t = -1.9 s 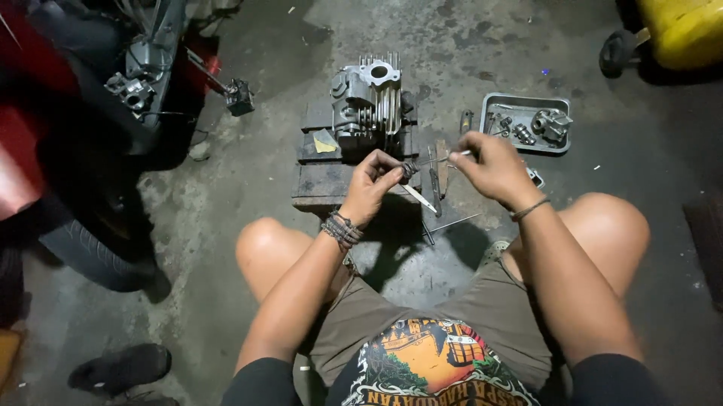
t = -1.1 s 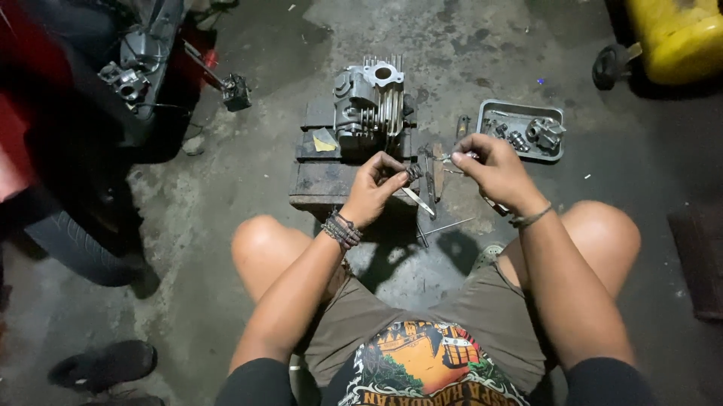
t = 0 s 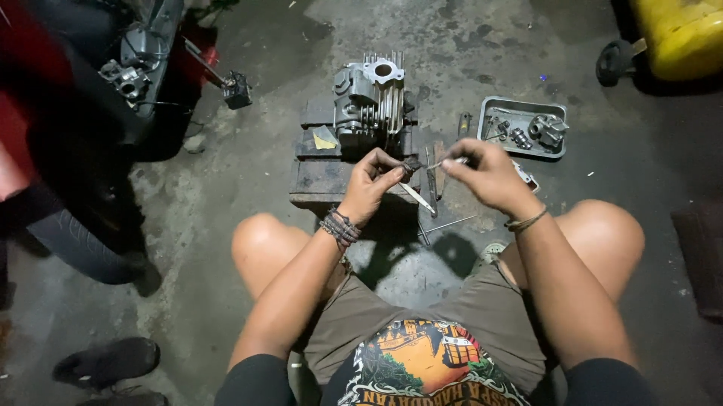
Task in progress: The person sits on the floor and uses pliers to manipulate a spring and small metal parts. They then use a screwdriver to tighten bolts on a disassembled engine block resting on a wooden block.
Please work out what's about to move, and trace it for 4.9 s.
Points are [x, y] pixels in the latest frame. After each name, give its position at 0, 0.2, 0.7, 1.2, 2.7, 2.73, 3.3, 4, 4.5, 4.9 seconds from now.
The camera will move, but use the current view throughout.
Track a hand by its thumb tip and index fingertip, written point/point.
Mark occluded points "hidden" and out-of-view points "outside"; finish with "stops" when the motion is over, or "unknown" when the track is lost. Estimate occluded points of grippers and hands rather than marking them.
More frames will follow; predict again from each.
dark metal coil spring: [410, 165] [404, 163] [397, 169] [391, 160] [399, 157] [398, 157] [400, 158] [380, 146] [403, 163] [426, 155]
small thin metal-handled tool: [445, 164] [454, 150] [432, 166] [430, 155] [426, 165] [427, 164] [440, 158] [436, 158] [433, 147] [439, 150]
left hand: [402, 170]/[398, 166] [390, 166]/[388, 166] [385, 163]/[385, 164] [380, 159]/[380, 162] [401, 166]/[395, 165] [400, 166]/[395, 165] [401, 165]/[399, 164] [373, 150]/[365, 152] [391, 158]/[390, 164] [422, 162]/[415, 156]
right hand: [446, 167]/[446, 160] [454, 152]/[456, 148] [432, 172]/[432, 164] [441, 161]/[446, 158] [434, 171]/[440, 171] [436, 169]/[442, 168] [445, 165]/[445, 159] [441, 164]/[444, 160] [441, 157]/[436, 151] [430, 158]/[436, 146]

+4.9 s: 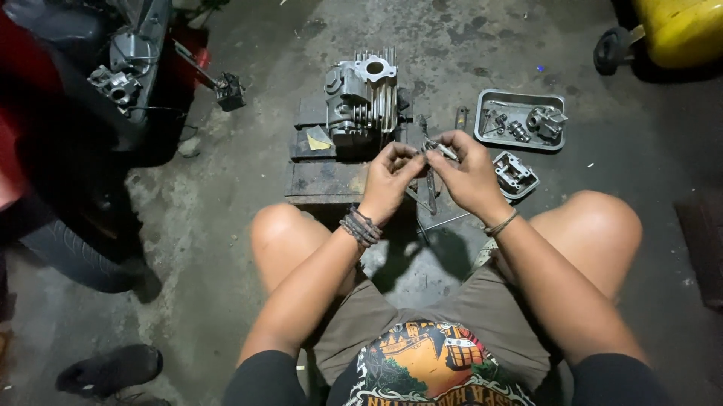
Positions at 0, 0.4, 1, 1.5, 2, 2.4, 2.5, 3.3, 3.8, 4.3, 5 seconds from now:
dark metal coil spring: [425, 152] [413, 133] [413, 131] [432, 150] [418, 136] [409, 128] [404, 125] [405, 129] [427, 154] [434, 155] [414, 135]
small thin metal-handled tool: [438, 147] [435, 145] [444, 134] [448, 135] [444, 139] [440, 140] [446, 140] [448, 137] [441, 146] [448, 143] [441, 142]
left hand: [421, 159]/[414, 153] [408, 137]/[409, 140] [402, 134]/[407, 141] [431, 153]/[431, 168] [405, 135]/[417, 154] [396, 131]/[411, 151] [391, 129]/[406, 147] [392, 131]/[408, 150] [422, 149]/[425, 164] [430, 157]/[423, 171] [405, 136]/[411, 149]
right hand: [429, 155]/[435, 143] [442, 149]/[440, 148] [454, 141]/[452, 138] [444, 143]/[448, 134] [444, 144]/[445, 138] [445, 147]/[448, 145] [452, 146]/[455, 143] [448, 145]/[459, 146] [436, 154]/[441, 151] [440, 151]/[444, 151] [443, 150]/[445, 146]

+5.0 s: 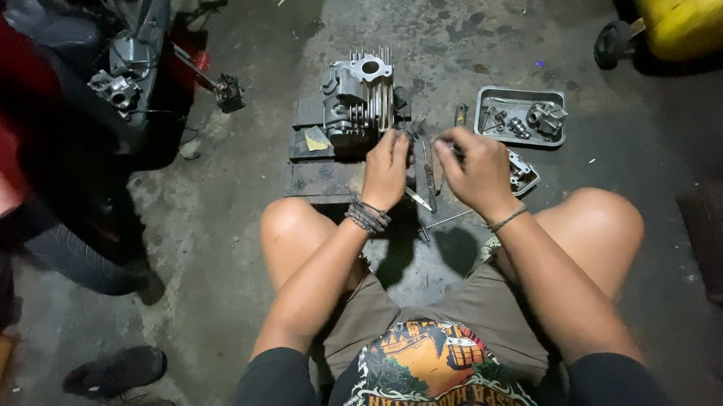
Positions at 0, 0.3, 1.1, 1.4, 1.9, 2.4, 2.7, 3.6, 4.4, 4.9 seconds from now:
dark metal coil spring: [409, 134] [405, 135] [427, 150] [419, 139] [411, 134] [401, 125] [407, 131] [426, 153] [424, 139] [409, 131]
small thin metal-handled tool: [436, 141] [436, 139] [443, 138] [443, 141] [433, 148] [438, 144] [432, 150] [449, 139] [451, 137] [442, 135]
left hand: [401, 136]/[407, 148] [392, 131]/[402, 151] [431, 161]/[419, 171] [413, 146]/[412, 159] [398, 138]/[408, 155] [390, 130]/[403, 147] [393, 135]/[406, 152] [419, 150]/[430, 168] [417, 150]/[417, 159] [406, 144]/[413, 140]
right hand: [439, 149]/[440, 145] [439, 145]/[439, 142] [436, 143]/[436, 146] [440, 145]/[441, 141] [441, 152]/[444, 153] [448, 150]/[457, 159] [438, 159]/[438, 156] [431, 148]/[449, 150] [454, 134]/[459, 152] [446, 141]/[455, 157]

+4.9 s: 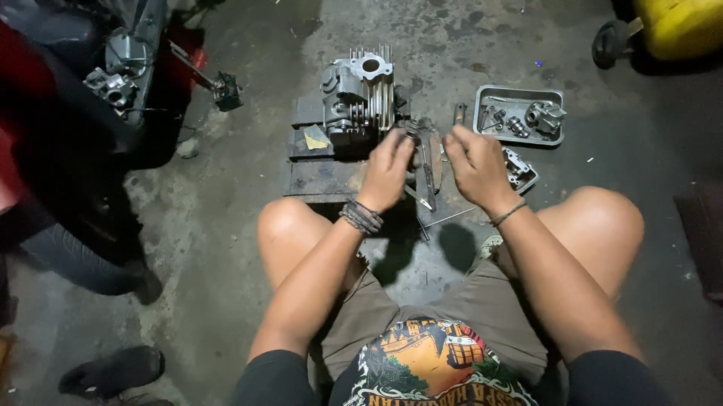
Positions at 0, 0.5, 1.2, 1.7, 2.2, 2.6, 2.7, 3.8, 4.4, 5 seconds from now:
dark metal coil spring: [410, 131] [412, 133] [420, 138] [429, 151] [426, 140] [407, 132] [414, 139] [398, 132] [420, 144] [407, 140]
left hand: [408, 143]/[414, 140] [399, 141]/[412, 146] [403, 145]/[414, 148] [436, 157]/[438, 149] [419, 151]/[429, 156] [395, 140]/[413, 142] [405, 143]/[423, 146] [386, 147]/[388, 134] [406, 152]/[417, 150] [392, 145]/[412, 151]
right hand: [447, 141]/[457, 156] [440, 146]/[458, 167] [449, 139]/[468, 164] [435, 144]/[441, 154] [445, 137]/[447, 137] [462, 126]/[475, 160] [453, 134]/[464, 160] [443, 141]/[468, 166] [433, 150]/[462, 168] [454, 132]/[466, 159]

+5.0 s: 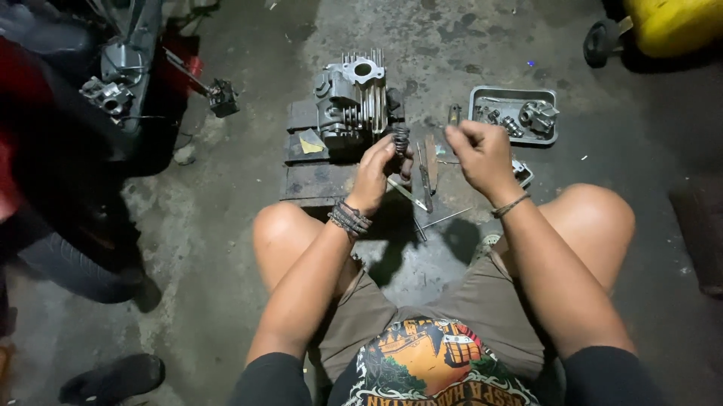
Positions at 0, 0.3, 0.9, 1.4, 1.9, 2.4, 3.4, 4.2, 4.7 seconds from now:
dark metal coil spring: [401, 139] [417, 158] [411, 145] [398, 138] [406, 145] [414, 136] [421, 142] [401, 131] [415, 142]
small thin metal-handled tool: [444, 127] [437, 140] [431, 139] [434, 135] [441, 136] [441, 130] [450, 133] [436, 133] [440, 136]
left hand: [386, 144]/[406, 149] [407, 156]/[424, 168] [396, 149]/[407, 162] [386, 144]/[404, 144] [398, 151]/[409, 143] [416, 150]/[422, 133] [421, 155]/[412, 141] [397, 140]/[403, 143] [402, 143]/[413, 149]
right hand: [448, 129]/[460, 156] [423, 148]/[427, 150] [431, 140]/[446, 164] [437, 134]/[455, 160] [440, 135]/[453, 161] [433, 136]/[432, 150] [455, 133]/[455, 157] [444, 135]/[455, 164] [447, 133]/[436, 144]

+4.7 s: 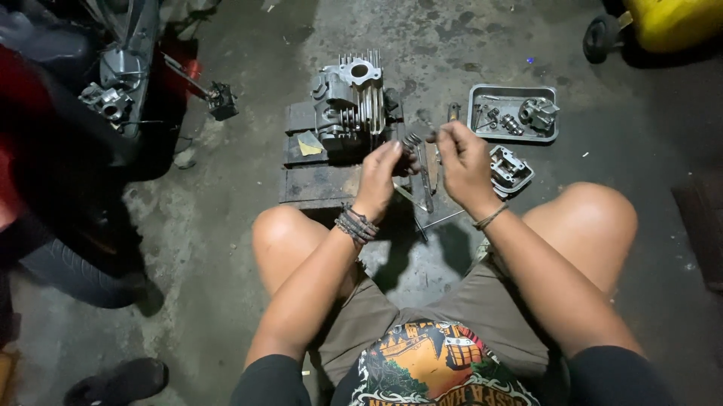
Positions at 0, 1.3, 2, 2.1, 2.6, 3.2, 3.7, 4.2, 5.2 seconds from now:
dark metal coil spring: [411, 142] [398, 137] [416, 152] [416, 152] [406, 144] [393, 132] [391, 129] [397, 133] [414, 142]
small thin metal-handled tool: [436, 135] [421, 144] [430, 138] [431, 137] [422, 142] [425, 135] [417, 149] [420, 141] [429, 134]
left hand: [398, 143]/[410, 149] [388, 147]/[395, 142] [418, 154]/[426, 153] [411, 154]/[425, 164] [401, 146]/[410, 161] [386, 140]/[400, 151] [382, 135]/[394, 147] [390, 138]/[403, 153] [409, 152]/[413, 163]
right hand: [443, 132]/[432, 144] [425, 142]/[450, 165] [425, 145]/[429, 160] [420, 144]/[430, 163] [428, 144]/[446, 168] [429, 142]/[445, 167] [425, 152]/[441, 175] [427, 144]/[441, 171] [428, 140]/[428, 139]

